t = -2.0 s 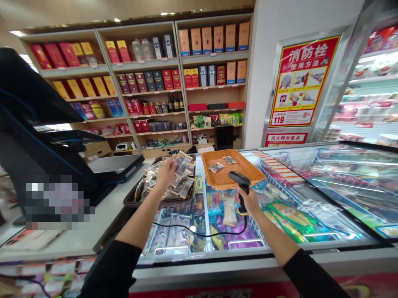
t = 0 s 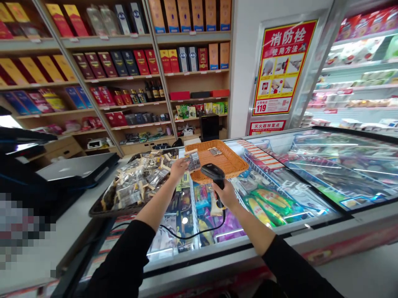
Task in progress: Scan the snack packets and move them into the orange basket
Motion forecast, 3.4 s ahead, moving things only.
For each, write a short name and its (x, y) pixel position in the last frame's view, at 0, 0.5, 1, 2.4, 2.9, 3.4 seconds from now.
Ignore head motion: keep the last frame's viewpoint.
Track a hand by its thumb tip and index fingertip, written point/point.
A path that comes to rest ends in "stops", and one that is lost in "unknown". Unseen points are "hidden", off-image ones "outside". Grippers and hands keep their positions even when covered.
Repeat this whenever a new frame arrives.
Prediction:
black handheld barcode scanner: (216, 178) (212, 183) (213, 183) (243, 168) (244, 166) (238, 168)
left hand: (191, 161)/(190, 160) (192, 162)/(191, 161) (192, 162)/(192, 160) (218, 152)/(219, 148) (217, 158)/(215, 158) unknown
right hand: (212, 182)/(214, 186) (208, 188)/(211, 193) (210, 186)/(212, 191) (239, 165)/(238, 172) (240, 164)/(240, 169) (232, 168)/(233, 173)

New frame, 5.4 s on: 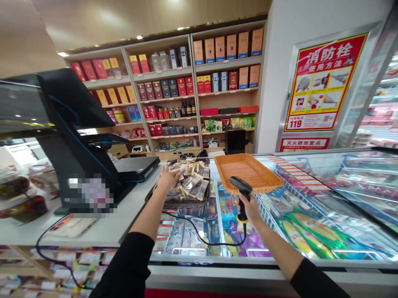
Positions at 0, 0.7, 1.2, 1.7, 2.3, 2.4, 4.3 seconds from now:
black handheld barcode scanner: (242, 191) (248, 193) (254, 186) (252, 189) (247, 189) (247, 189) (241, 190)
small clear snack packet: hidden hidden (209, 163) (219, 167) (228, 170) (228, 170) hidden
right hand: (238, 192)/(240, 200) (243, 193)/(246, 199) (249, 189)/(250, 193) (248, 191)/(250, 198) (244, 195)/(244, 197) (244, 195)/(245, 197) (236, 190)/(238, 196)

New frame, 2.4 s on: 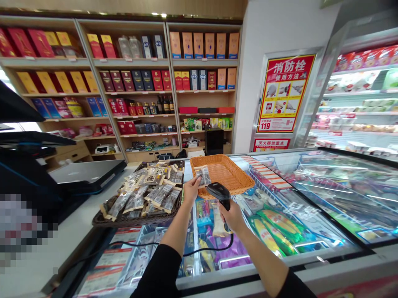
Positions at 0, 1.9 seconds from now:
left hand: (201, 178)/(203, 176) (166, 194)/(155, 196)
right hand: (218, 203)/(219, 205) (210, 198)/(212, 205)

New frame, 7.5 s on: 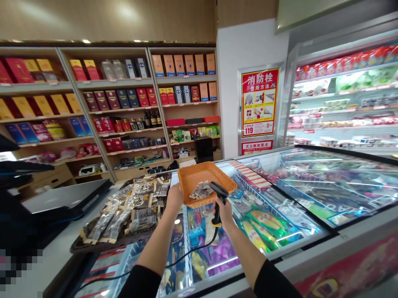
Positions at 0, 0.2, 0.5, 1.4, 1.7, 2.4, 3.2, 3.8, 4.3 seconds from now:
black handheld barcode scanner: (219, 196) (217, 197) (217, 198) (199, 200) (187, 205) (186, 208) (230, 190) (219, 192) hidden
small clear snack packet: hidden hidden hidden (169, 185) (172, 191) (173, 193) (201, 190) hidden hidden
right hand: (214, 195)/(216, 202) (212, 197)/(214, 203) (213, 199)/(215, 205) (195, 204)/(197, 208) (182, 210)/(183, 213) (182, 210)/(183, 215) (228, 189)/(228, 192) (214, 194)/(215, 195) unknown

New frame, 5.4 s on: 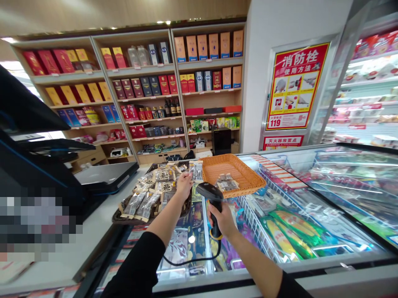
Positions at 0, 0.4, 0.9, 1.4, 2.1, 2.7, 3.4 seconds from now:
black handheld barcode scanner: (213, 199) (213, 198) (244, 190) (256, 189) (220, 199) stops
small clear snack packet: (197, 171) (196, 171) (213, 174) (229, 179) hidden hidden hidden
left hand: (193, 171)/(188, 176) (193, 172)/(188, 177) (208, 172)/(206, 174) (229, 182)/(230, 178) (161, 181)/(157, 179) (159, 183)/(163, 186) (187, 167)/(184, 173)
right hand: (209, 203)/(209, 205) (207, 201)/(208, 207) (241, 191)/(239, 193) (253, 187)/(251, 190) (217, 199)/(217, 203) stops

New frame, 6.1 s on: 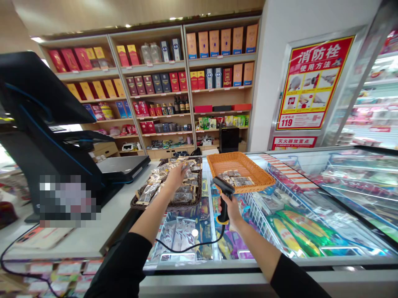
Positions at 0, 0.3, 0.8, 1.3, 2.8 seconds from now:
black handheld barcode scanner: (225, 193) (225, 190) (222, 190) (236, 187) (222, 190)
small clear snack packet: (185, 168) (202, 167) (202, 171) (206, 169) hidden
left hand: (187, 169)/(187, 166) (204, 166)/(204, 166) (203, 169)/(203, 169) (208, 169)/(207, 169) (182, 165)/(182, 166)
right hand: (220, 193)/(220, 194) (220, 194)/(222, 199) (218, 196)/(220, 200) (234, 189)/(233, 192) (219, 191)/(218, 193)

